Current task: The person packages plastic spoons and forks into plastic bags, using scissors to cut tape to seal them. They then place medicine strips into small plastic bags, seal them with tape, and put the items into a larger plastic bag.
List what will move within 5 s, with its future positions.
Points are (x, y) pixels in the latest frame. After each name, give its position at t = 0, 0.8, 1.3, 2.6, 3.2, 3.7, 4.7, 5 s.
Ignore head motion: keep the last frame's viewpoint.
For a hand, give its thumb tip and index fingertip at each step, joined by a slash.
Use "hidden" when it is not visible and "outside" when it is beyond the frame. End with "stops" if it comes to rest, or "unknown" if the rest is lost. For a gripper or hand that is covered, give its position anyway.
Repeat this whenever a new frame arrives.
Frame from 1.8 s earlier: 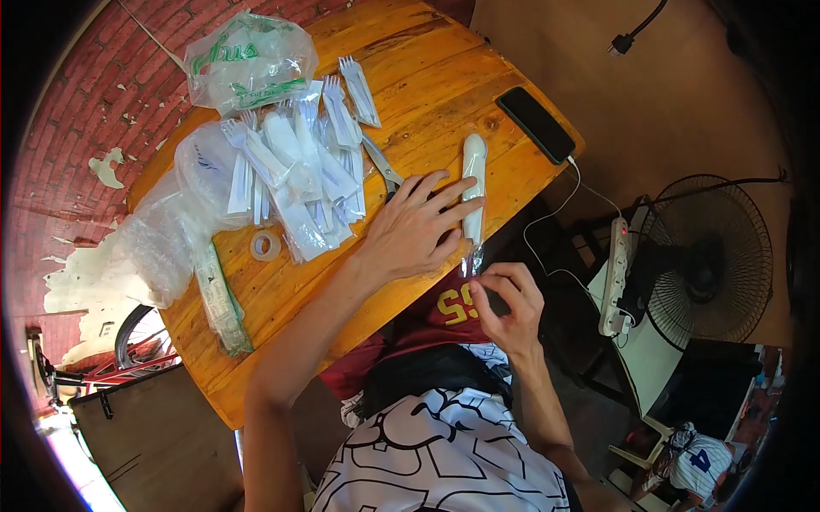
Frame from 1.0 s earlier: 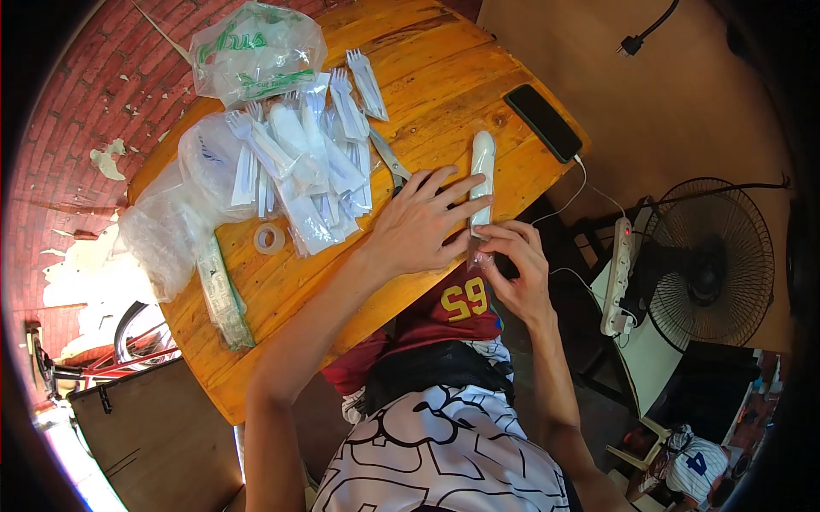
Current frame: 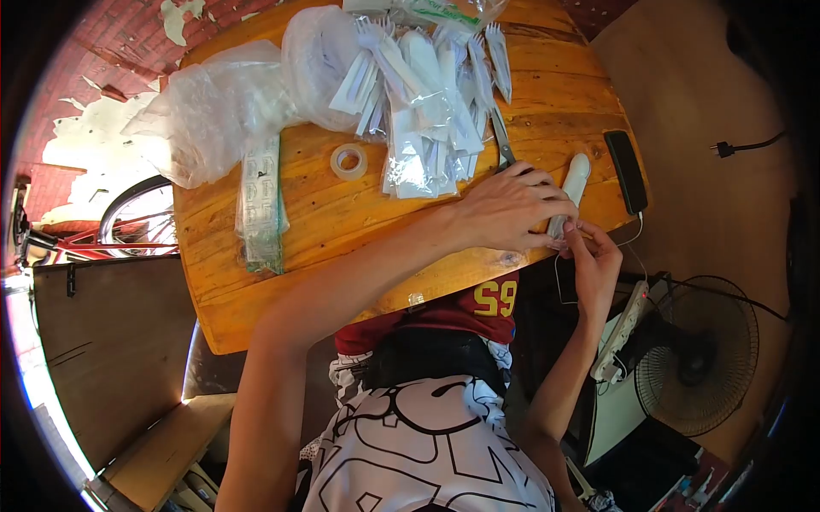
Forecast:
small piece of clear tape: (415, 298) (415, 298) (415, 299) (572, 236) (577, 215) (567, 213) stops
left hand: (548, 243)/(567, 215) (545, 236)/(566, 219) (546, 236)/(564, 221) (545, 238)/(568, 217) (546, 237)/(564, 215) (544, 237)/(560, 212) (549, 226)/(557, 213) (548, 224)/(556, 213)
right hand: (568, 224)/(568, 221) (528, 271)/(535, 263) (427, 313)/(430, 301) (587, 238)/(589, 233) (583, 216)/(588, 210) (577, 222)/(582, 213) stops

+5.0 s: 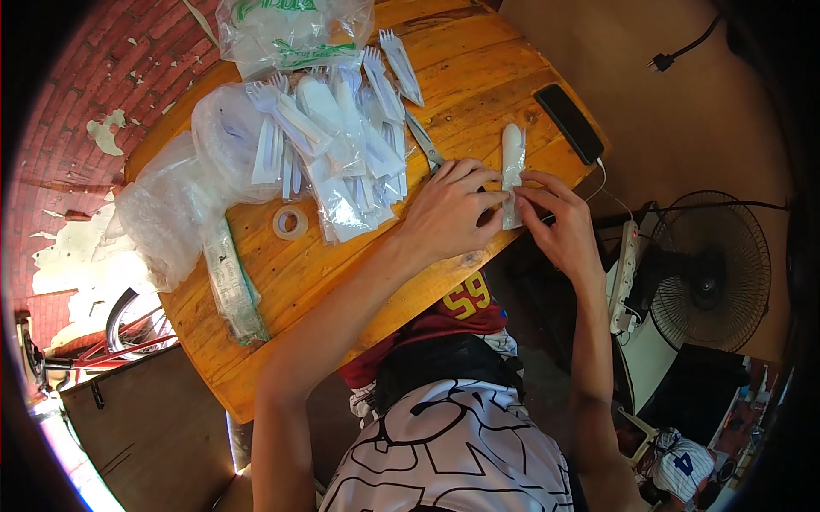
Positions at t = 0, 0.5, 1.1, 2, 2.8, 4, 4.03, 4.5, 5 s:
blue-handled scissors: (434, 159) (434, 159) (434, 159) (434, 159) (439, 167) (308, 275) (306, 276) (296, 317) (296, 317)
long printed pack of plastic bags: (232, 280) (232, 280) (232, 280) (232, 280) (232, 280) (227, 279) (227, 280) (244, 302) (244, 379)
left hand: (497, 211)/(502, 197) (498, 214)/(501, 199) (497, 211)/(501, 199) (316, 329)/(316, 320) (311, 330)/(316, 319) (244, 305)/(207, 286) (245, 306)/(210, 287) (268, 338)/(247, 321) (271, 413)/(257, 408)
right hand: (524, 201)/(521, 187) (519, 196)/(519, 182) (516, 196)/(517, 185) (514, 183)/(528, 139) (433, 213)/(445, 172) (340, 310)/(328, 284) (337, 313)/(324, 287) (280, 298)/(260, 283) (228, 283)/(221, 256)

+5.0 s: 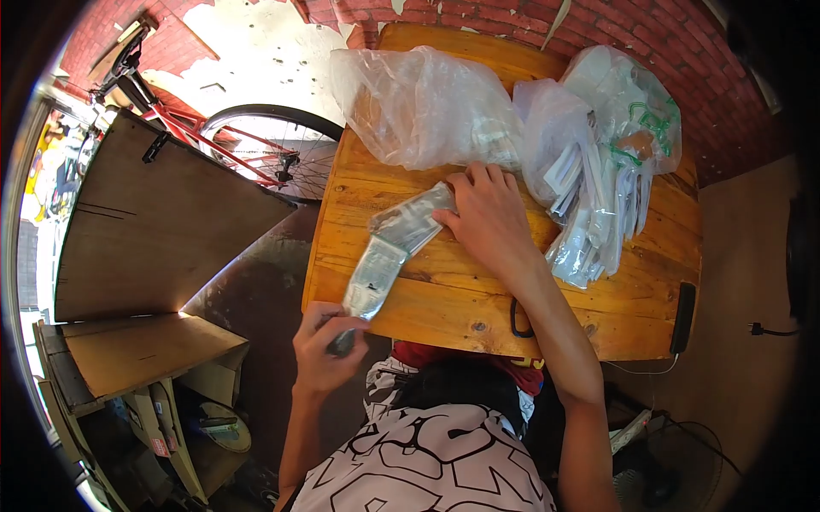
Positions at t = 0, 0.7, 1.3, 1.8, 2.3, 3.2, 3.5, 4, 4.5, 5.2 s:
long printed pack of plastic bags: (368, 289) (366, 222) (392, 230) stops
stack of small clear plastic bags: (416, 215) (416, 228) (460, 276) (490, 272) (501, 260) (487, 258) (478, 260) (477, 269) (470, 267) (447, 258)
left hand: (358, 334)/(361, 323) (363, 261)/(361, 251) (445, 275)/(440, 212) (500, 262)/(513, 260) (487, 266)/(502, 271) (472, 267)/(486, 267) (477, 266)/(482, 262) (494, 279)/(489, 271) (479, 275)/(476, 270) (454, 267)/(451, 262)
right hand: (441, 211)/(456, 188) (446, 214)/(443, 200) (479, 266)/(471, 240) (511, 252)/(510, 225) (534, 234)/(535, 219) (540, 241)/(554, 206) (518, 263)/(541, 220) (513, 267)/(521, 247) (546, 260)/(532, 249) (557, 251)/(542, 246)

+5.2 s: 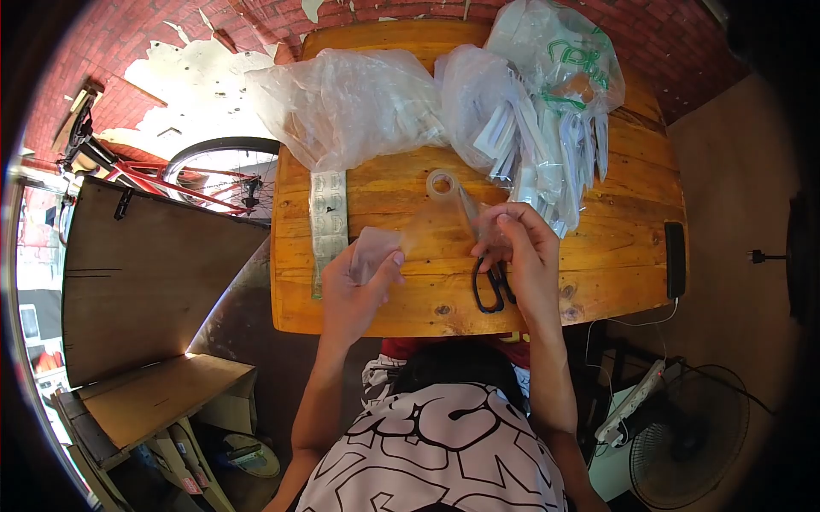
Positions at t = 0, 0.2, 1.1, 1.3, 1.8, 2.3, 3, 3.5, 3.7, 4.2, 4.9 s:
stack of small clear plastic bags: (387, 248) (383, 248) (424, 230) (433, 225) (444, 221) (434, 233) (451, 236) (450, 245) (445, 243) (450, 242) (482, 253)
left hand: (397, 255)/(396, 251) (393, 252)/(382, 246) (424, 237)/(421, 231) (421, 223)/(431, 235) (433, 222)/(452, 222) (425, 229)/(449, 231) (442, 251)/(450, 249) (456, 267)/(455, 246) (453, 268)/(455, 244) (450, 260)/(460, 247) (437, 278)/(442, 254)
right hand: (502, 217)/(485, 215) (490, 220)/(479, 215) (472, 239)/(469, 227) (462, 254)/(458, 236) (453, 269)/(451, 245) (479, 246)/(485, 221) (463, 253)/(468, 223) (472, 246)/(472, 227) (471, 250)/(470, 228) (469, 250)/(471, 231) (520, 241)/(521, 232)

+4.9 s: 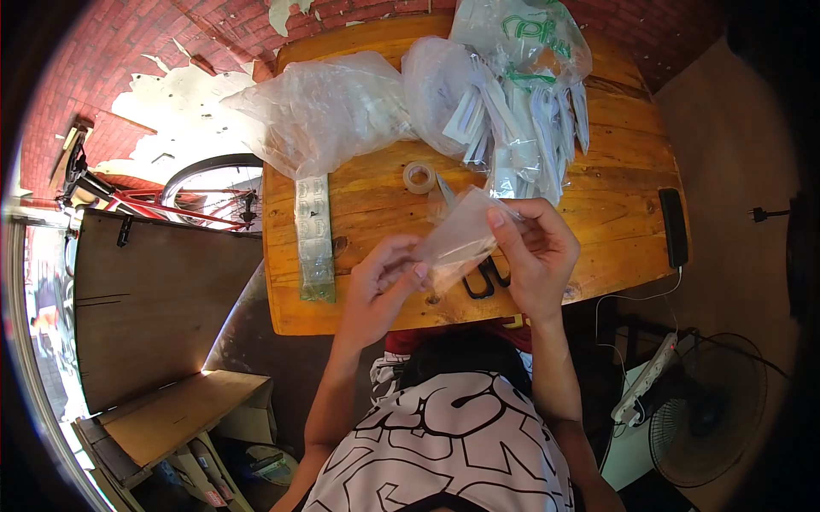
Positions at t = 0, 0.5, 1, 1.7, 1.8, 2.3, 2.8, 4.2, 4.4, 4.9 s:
stack of small clear plastic bags: (459, 238) (444, 240) (418, 260) (429, 287) (426, 284) (362, 321) (392, 290) (378, 248) (376, 232) (404, 225)
left hand: (419, 268)/(423, 245) (444, 244)/(446, 204) (426, 268)/(441, 267) (443, 300)/(465, 309) (436, 297)/(461, 309) (372, 321)/(391, 325) (390, 306)/(424, 314) (374, 253)/(403, 241) (383, 238)/(397, 217) (389, 235)/(407, 199)
right hand: (492, 222)/(494, 212) (461, 222)/(460, 214) (428, 221)/(429, 213) (418, 235)/(398, 204) (418, 236)/(395, 204) (336, 291)/(323, 259) (373, 243)/(363, 216) (417, 247)/(434, 198) (418, 266)/(423, 253) (433, 249)/(428, 252)

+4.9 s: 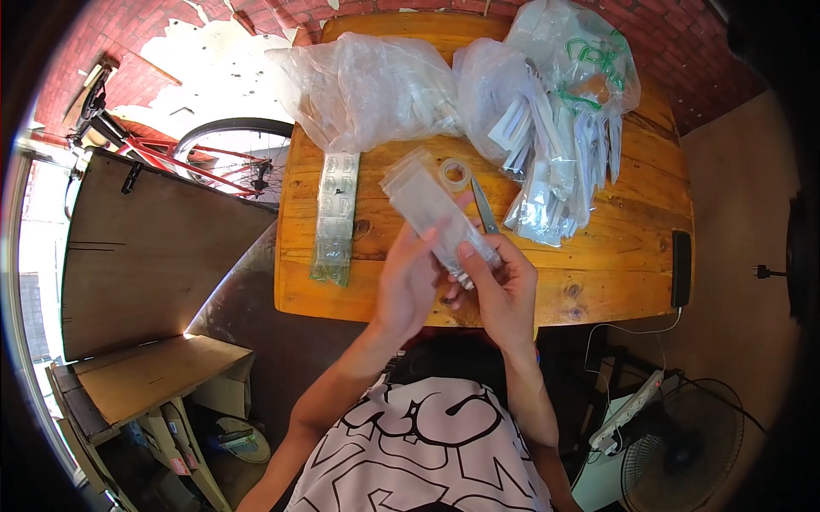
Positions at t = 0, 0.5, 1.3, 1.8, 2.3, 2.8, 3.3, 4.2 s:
stack of small clear plastic bags: (439, 219) (448, 220) (453, 221) (452, 217) (438, 219) (409, 233) (374, 281) (410, 281)
left hand: (425, 226)/(443, 193) (377, 166)/(402, 148) (403, 191)/(408, 156) (407, 177)/(426, 157) (389, 157)/(417, 167) (373, 180)/(397, 186) (336, 245)/(365, 252) (376, 247)/(401, 231)
right hand: (465, 249)/(457, 250) (481, 241)/(476, 225) (468, 239)/(483, 215) (466, 243)/(478, 221) (463, 237)/(462, 224) (448, 253)/(450, 238) (402, 309)/(402, 296) (437, 288)/(422, 282)

